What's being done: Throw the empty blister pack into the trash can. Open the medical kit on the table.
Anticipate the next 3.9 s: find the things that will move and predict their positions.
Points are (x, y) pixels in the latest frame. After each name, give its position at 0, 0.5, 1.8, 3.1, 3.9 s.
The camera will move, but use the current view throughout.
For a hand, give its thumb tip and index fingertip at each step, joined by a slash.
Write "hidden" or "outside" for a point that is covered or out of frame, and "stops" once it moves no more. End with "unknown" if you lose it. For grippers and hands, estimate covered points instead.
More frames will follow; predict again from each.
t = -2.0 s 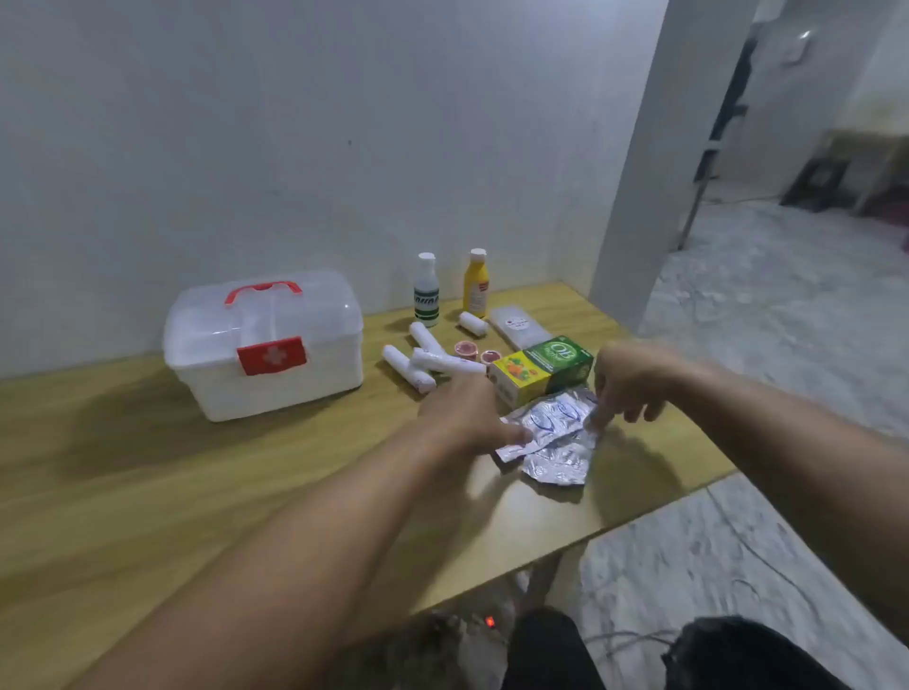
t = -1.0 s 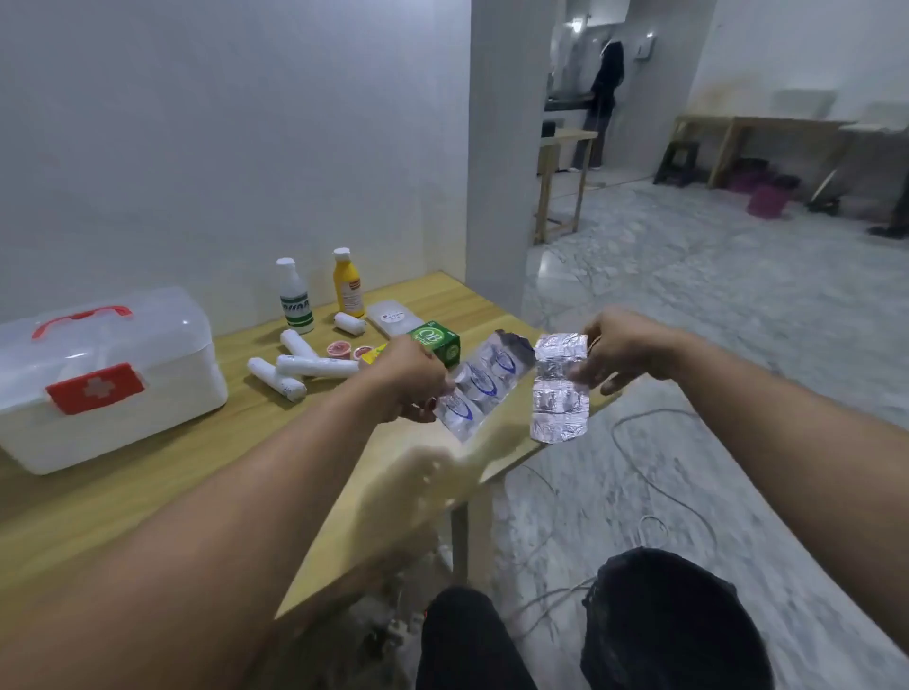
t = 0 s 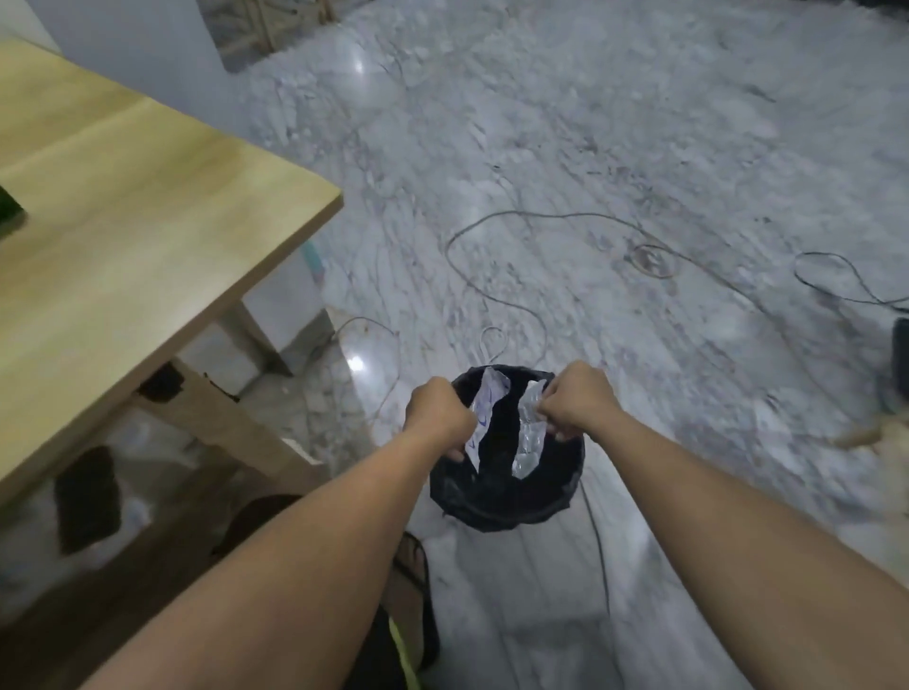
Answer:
left hand: (456, 418)/(459, 420) (480, 403)/(456, 399) unknown
right hand: (552, 409)/(545, 414) (533, 384)/(540, 393) outside unknown

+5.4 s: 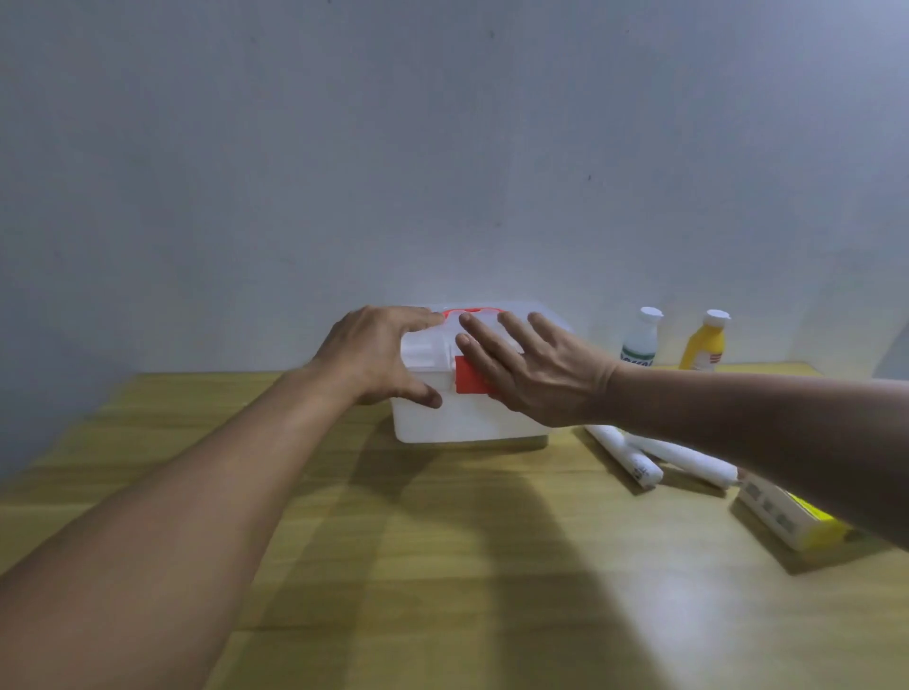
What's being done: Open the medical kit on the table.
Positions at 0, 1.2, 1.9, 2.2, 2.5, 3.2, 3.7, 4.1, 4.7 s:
translucent medical kit with red latch and handle: (473, 374) (481, 359) (483, 357) (483, 361) (483, 363) (499, 382) (507, 376) (498, 365) (492, 369)
left hand: (443, 403)/(441, 312) (458, 400)/(451, 298) (461, 395)/(452, 309) (462, 398)/(452, 312) (461, 402)/(448, 308) (462, 415)/(442, 295) (430, 277)/(414, 265) (428, 301)/(396, 277) (390, 373)/(406, 315)
right hand: (485, 369)/(471, 318) (490, 343)/(469, 302) (480, 356)/(470, 314) (479, 358)/(471, 316) (486, 401)/(479, 327) (520, 321)/(520, 322) (534, 254)/(560, 237) (546, 223)/(546, 227) (573, 297)/(562, 266)

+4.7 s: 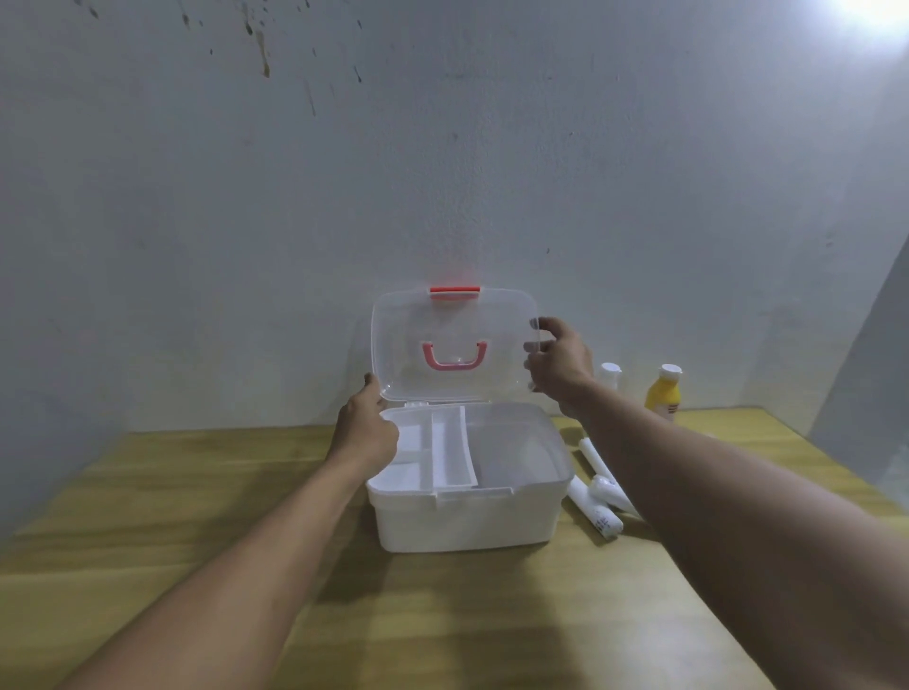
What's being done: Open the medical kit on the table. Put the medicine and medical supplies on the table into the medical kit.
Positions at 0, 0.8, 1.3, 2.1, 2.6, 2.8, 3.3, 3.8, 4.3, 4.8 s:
green and yellow medicine box: (739, 570) (739, 570) (806, 565) (637, 407) (509, 452) (498, 465) (490, 464) (483, 466) stops
white bottle with green label: (608, 380) (608, 380) (608, 380) (608, 380) (608, 380) (608, 380) (608, 380) (608, 380) (608, 380) (604, 411)
left hand: (369, 432)/(384, 375) (483, 425)/(471, 392) (624, 479)/(615, 447) (427, 415)/(422, 417) (424, 425)/(416, 393) (423, 426)/(417, 392) (423, 428)/(417, 393) (427, 430)/(417, 400) (446, 429)/(440, 392) (440, 428)/(438, 391)
right hand: (537, 357)/(527, 328) (595, 424)/(600, 423) (820, 569)/(740, 494) (619, 417)/(583, 360) (493, 464)/(492, 419) (475, 478)/(477, 434) (491, 471)/(499, 435) (521, 435)/(499, 422) (623, 379)/(601, 352) (615, 379)/(595, 369)

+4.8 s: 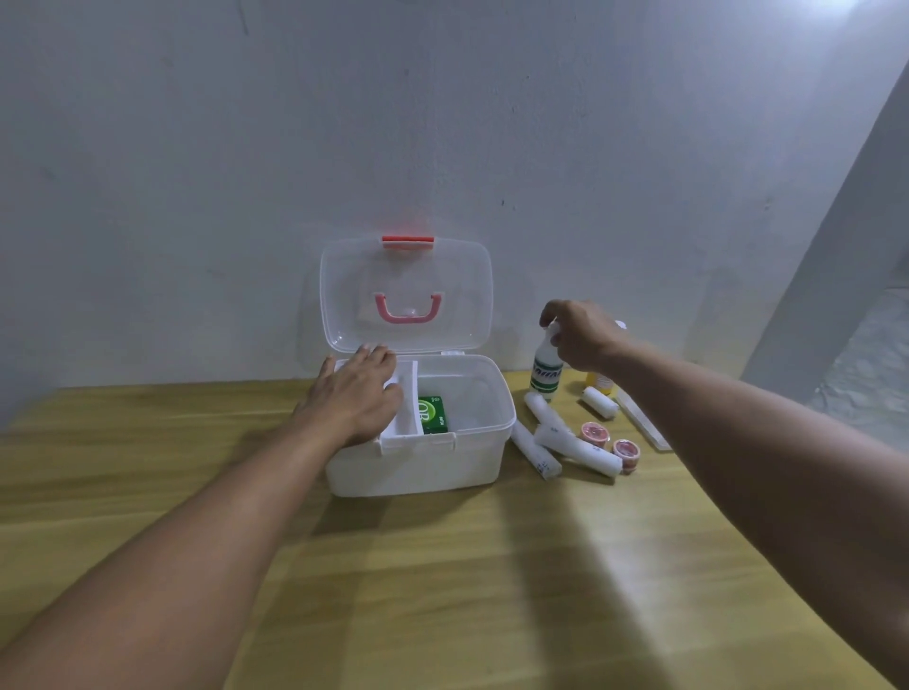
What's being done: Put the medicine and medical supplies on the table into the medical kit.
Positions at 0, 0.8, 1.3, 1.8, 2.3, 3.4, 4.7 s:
white bottle with green label: (548, 361) (471, 356) (461, 381) (469, 362) (540, 330) (565, 365) (565, 365)
right hand: (563, 333)/(545, 324) (475, 313)/(464, 304) (462, 348)/(451, 333) (475, 323)/(461, 313) (550, 294)/(541, 280) (649, 424)/(674, 419) (423, 429)/(431, 374)

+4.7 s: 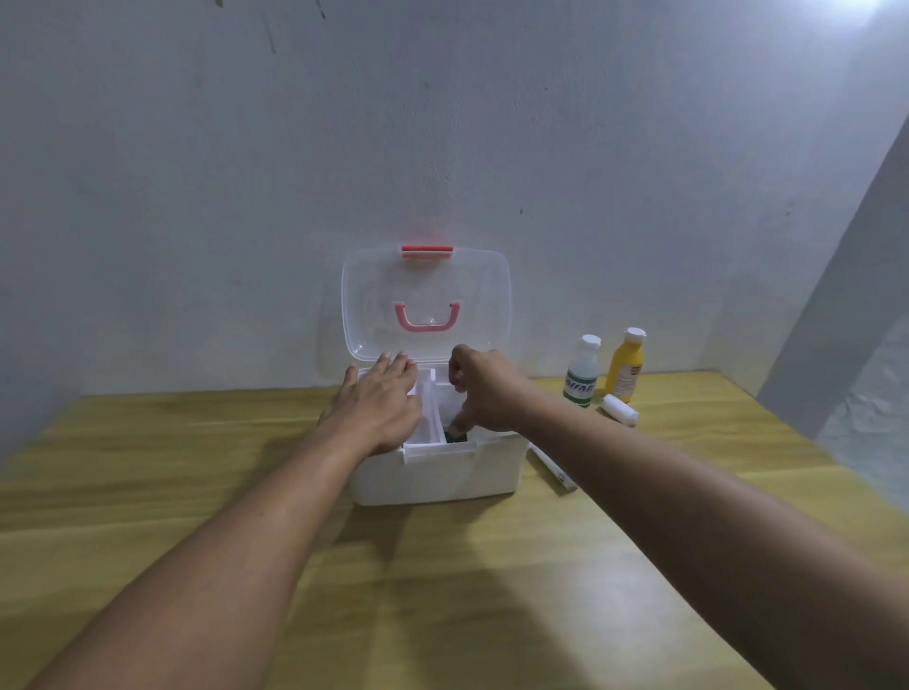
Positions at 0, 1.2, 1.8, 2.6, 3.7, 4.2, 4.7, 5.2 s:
white bottle with green label: (582, 373) (582, 373) (582, 373) (562, 325) (485, 399) stops
yellow bottle with white cap: (625, 366) (625, 366) (625, 366) (625, 366) (625, 366) (629, 370) (594, 326) (506, 405)
left hand: (410, 389)/(413, 353) (463, 466)/(439, 380) (453, 415)/(430, 373) (442, 421)/(437, 373) (443, 419)/(436, 374) stops
right hand: (444, 436)/(451, 381) (500, 394)/(464, 384) (601, 352)/(593, 324) (567, 283)/(567, 269) (480, 366)/(484, 354) (633, 354)/(624, 324) (606, 284)/(590, 273) (500, 375)/(487, 359)

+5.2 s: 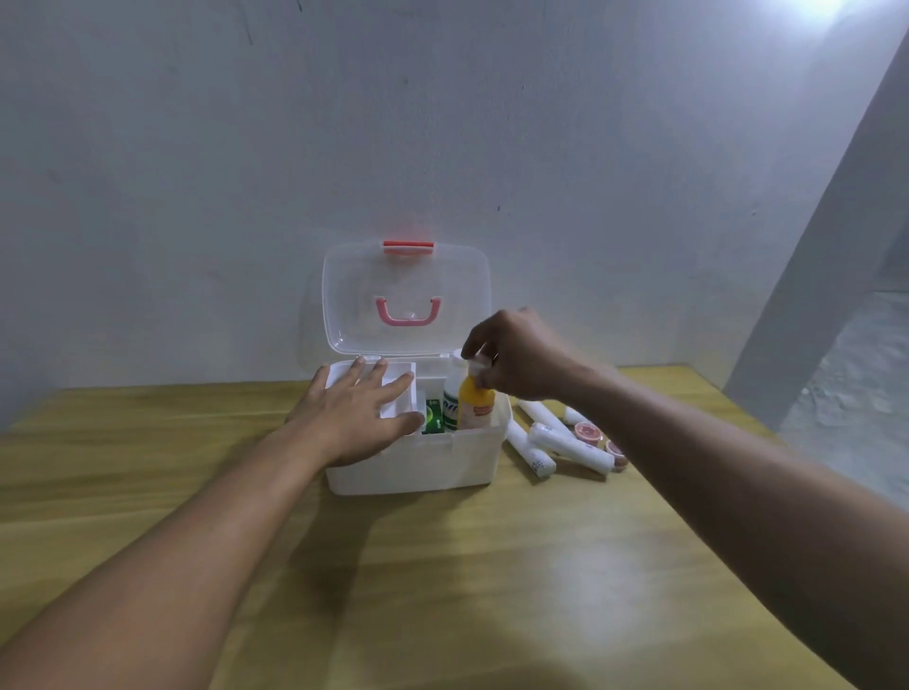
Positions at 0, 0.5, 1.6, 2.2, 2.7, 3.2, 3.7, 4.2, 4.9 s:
pair of white gauze rolls: (562, 438) (562, 438) (556, 435) (524, 329) (461, 403) (474, 417) stops
single white gauze roll: (530, 448) (530, 448) (530, 448) (530, 448) (530, 448) (530, 448) (530, 448) (523, 446) (439, 350)
left hand: (425, 410)/(413, 366) (420, 410)/(413, 365) (415, 408)/(412, 364) (399, 410)/(410, 362) (400, 416)/(411, 363) (401, 414)/(412, 361) (399, 414)/(413, 362) (399, 412)/(412, 361) (315, 384)/(345, 368)
right hand: (475, 367)/(462, 353) (512, 358)/(511, 351) (525, 411)/(536, 405) (537, 301)/(514, 281) (472, 373)/(444, 386) (489, 413)/(448, 411) (534, 377)/(510, 369) (530, 457)/(535, 439) (450, 348)/(457, 335)

